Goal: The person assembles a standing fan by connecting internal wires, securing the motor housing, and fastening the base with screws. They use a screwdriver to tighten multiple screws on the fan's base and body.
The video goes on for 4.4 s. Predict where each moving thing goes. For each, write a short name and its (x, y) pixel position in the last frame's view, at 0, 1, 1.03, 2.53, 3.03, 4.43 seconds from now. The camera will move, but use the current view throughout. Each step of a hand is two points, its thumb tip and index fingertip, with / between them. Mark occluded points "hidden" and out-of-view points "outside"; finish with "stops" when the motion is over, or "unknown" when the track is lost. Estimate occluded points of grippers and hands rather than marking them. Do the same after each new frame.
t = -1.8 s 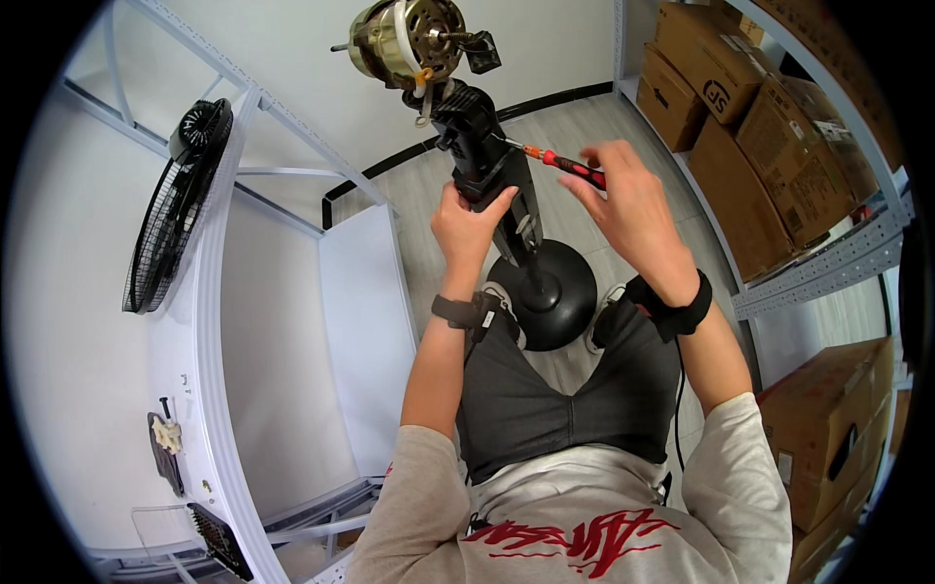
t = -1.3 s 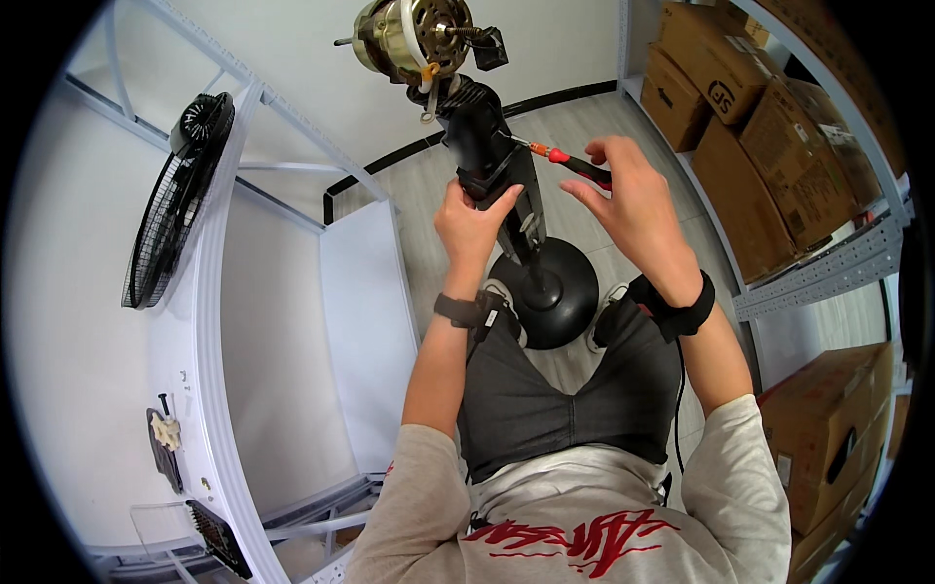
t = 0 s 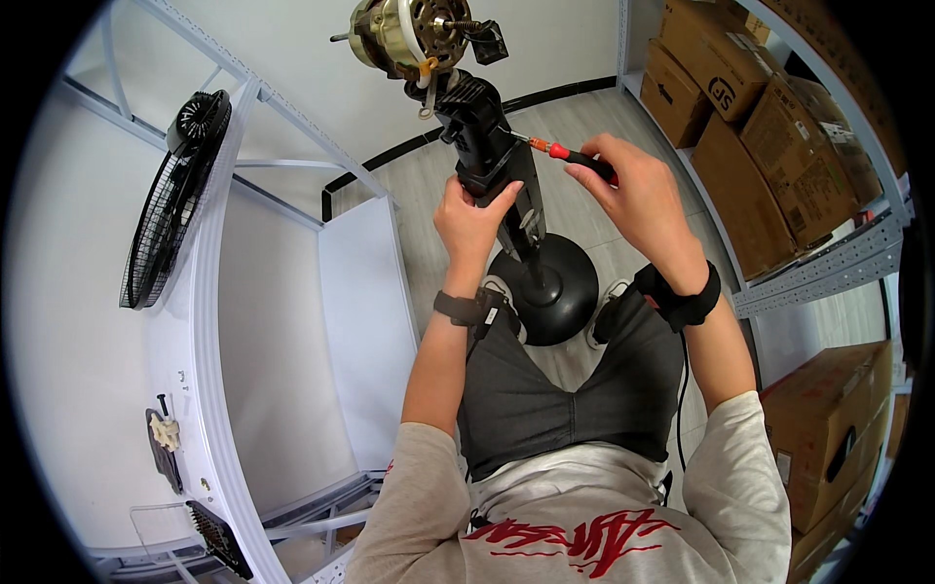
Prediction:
red and black screwdriver: (567, 155) (590, 184) (591, 190) (565, 264) (565, 265) (598, 259)
small metal screw: hidden hidden hidden (509, 248) (509, 250) (544, 240)
left hand: (516, 184)/(479, 185) (488, 204)/(486, 208) (481, 207)/(484, 212) (497, 247)/(505, 241) (491, 244)/(501, 248) (524, 242)/(502, 223)
right hand: (572, 169)/(593, 157) (601, 190)/(610, 194) (601, 197)/(610, 201) (574, 273)/(586, 263) (574, 277)/(585, 264) (607, 269)/(616, 262)

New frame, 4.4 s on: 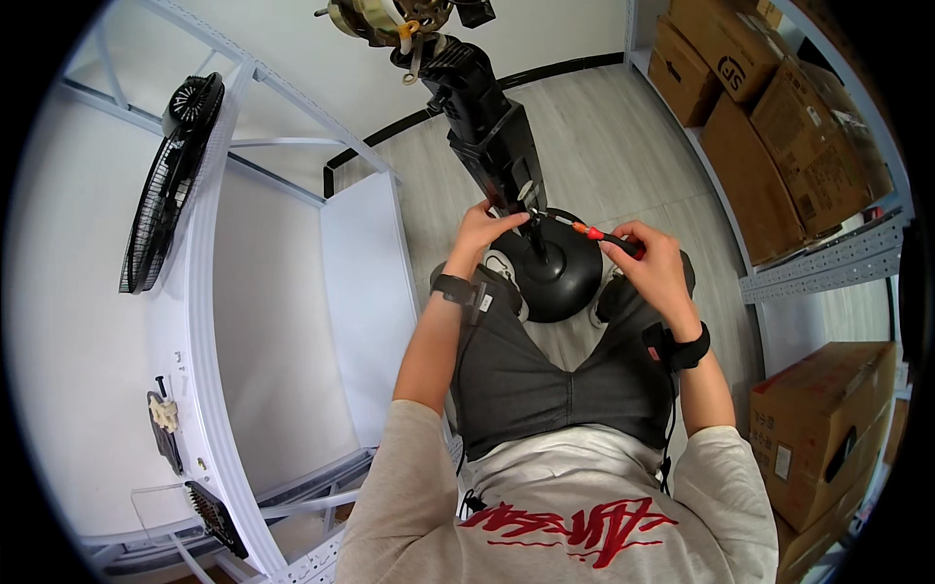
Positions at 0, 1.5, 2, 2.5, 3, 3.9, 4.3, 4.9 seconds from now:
red and black screwdriver: (598, 235) (556, 161) (541, 152) stops
small metal screw: (542, 213) (489, 134) hidden hidden hidden hidden hidden hidden
right hand: (607, 245)/(617, 238) (571, 178)/(588, 167) (555, 167)/(572, 154) (560, 165)/(577, 154) (557, 162)/(582, 158) (556, 166)/(577, 159) (558, 170)/(579, 159) (556, 171)/(576, 151)

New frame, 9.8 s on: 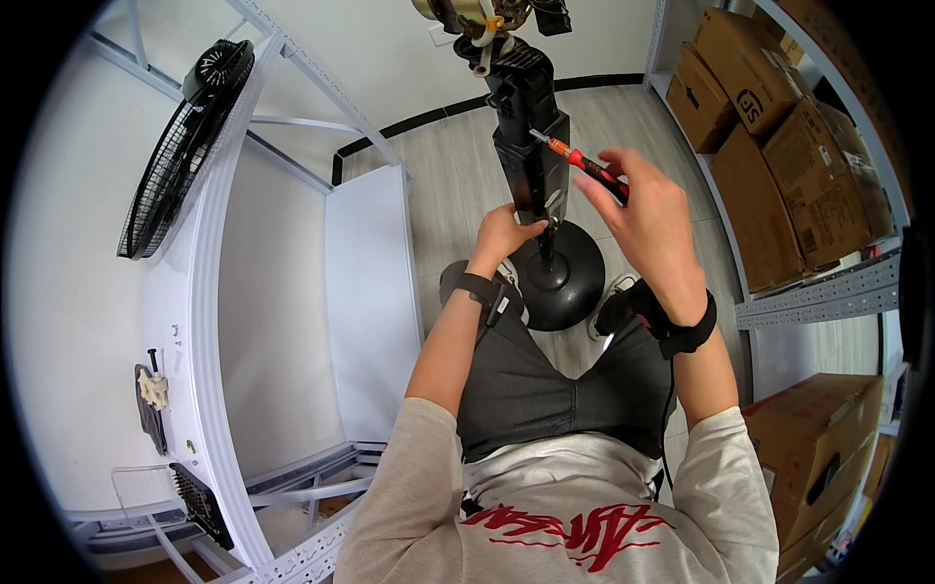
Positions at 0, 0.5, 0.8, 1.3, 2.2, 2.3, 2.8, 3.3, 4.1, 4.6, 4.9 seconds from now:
red and black screwdriver: (580, 161) (582, 160) (579, 159) (583, 161) (601, 213) (597, 220) (568, 250) stops
handful of small screws: hidden hidden hidden hidden hidden hidden (502, 244) (504, 251) (517, 254) stops
left hand: (545, 226)/(523, 211) (544, 226)/(522, 213) (544, 225)/(523, 210) (545, 224)/(523, 209) (521, 218)/(511, 195) (515, 214)/(513, 199) (504, 230)/(511, 221) (503, 223)/(516, 232) (521, 233)/(531, 224) (518, 230)/(528, 228) (514, 227)/(524, 220)
right hand: (590, 172)/(612, 173) (591, 174)/(615, 177) (588, 174)/(614, 175) (592, 177)/(615, 175) (611, 228)/(628, 224) (607, 234)/(623, 230) (577, 259)/(592, 252) (577, 263)/(592, 258) (582, 260)/(598, 256) stops

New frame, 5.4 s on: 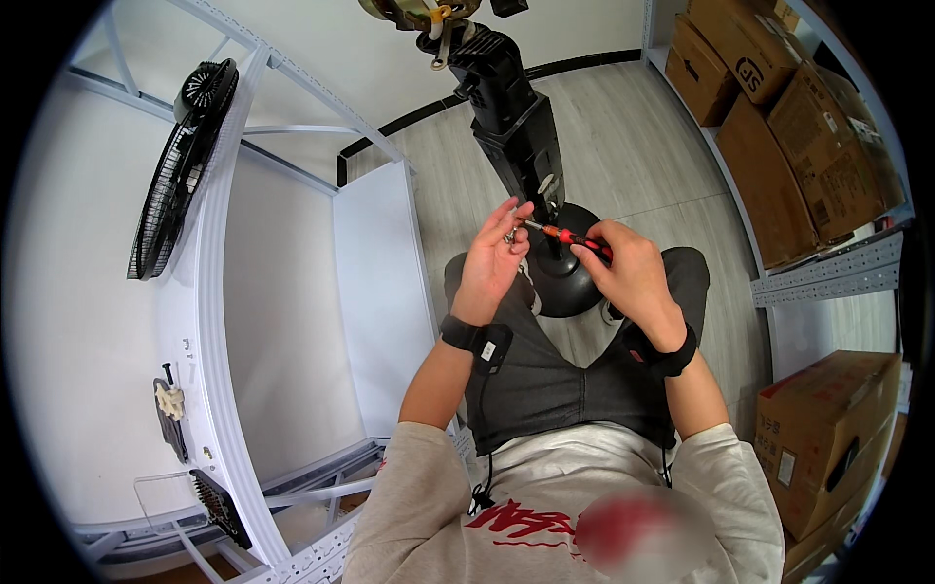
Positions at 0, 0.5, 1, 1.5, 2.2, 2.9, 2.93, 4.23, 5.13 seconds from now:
red and black screwdriver: (570, 238) (567, 236) (570, 230) (583, 221) (573, 209) (563, 205) stops
small metal screw: (521, 216) (520, 217) (522, 211) (527, 190) (523, 179) hidden hidden hidden hidden
left hand: (505, 213)/(516, 201) (506, 212)/(521, 201) (508, 204)/(525, 196) (495, 199)/(502, 189) (532, 188)/(509, 164) stops
right hand: (579, 249)/(595, 242) (578, 247)/(593, 237) (580, 244)/(594, 231) (592, 234)/(607, 228) (582, 221)/(599, 216) (572, 215)/(586, 211) (571, 216)/(585, 210) (568, 215)/(590, 212) (568, 213)/(592, 217)

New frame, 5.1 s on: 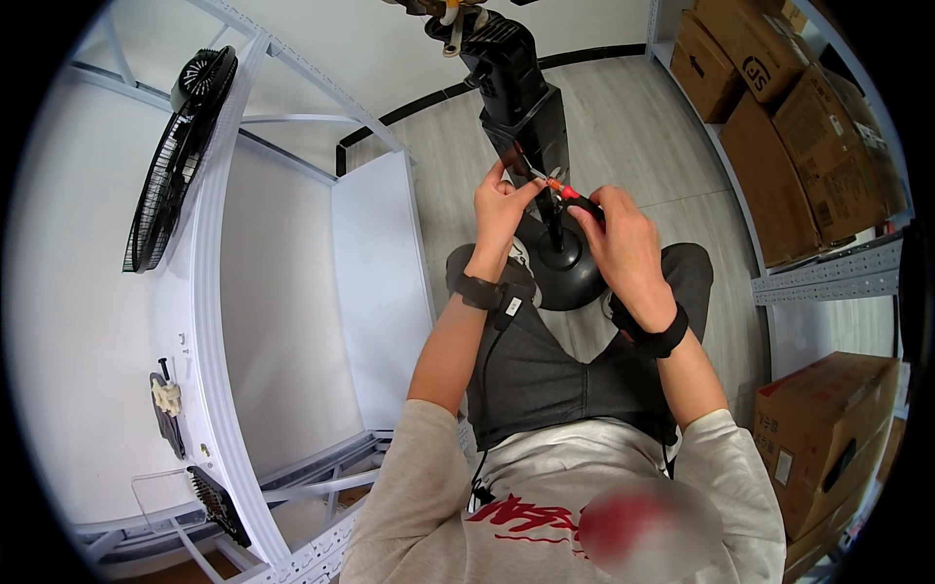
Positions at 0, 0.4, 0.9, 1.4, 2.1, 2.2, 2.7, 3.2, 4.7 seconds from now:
red and black screwdriver: (571, 196) (570, 196) (570, 195) (569, 195) (592, 216) (587, 223) (577, 234) stops
handful of small screws: hidden hidden hidden hidden (508, 220) (505, 225) (517, 235) (521, 234) (526, 240)
left hand: (539, 181)/(517, 155) (540, 181)/(518, 155) (540, 181)/(520, 156) (540, 181)/(519, 156) (508, 199)/(509, 188) (502, 207)/(509, 199) (516, 220)/(521, 211) (519, 222)/(528, 213) (512, 208)/(526, 220)
right hand: (577, 206)/(600, 211) (576, 205)/(597, 208) (576, 204)/(595, 208) (574, 207)/(594, 207) (598, 229)/(613, 222) (593, 234)/(606, 225) (583, 245)/(597, 238) (583, 248)/(599, 240) (582, 253)/(597, 245)

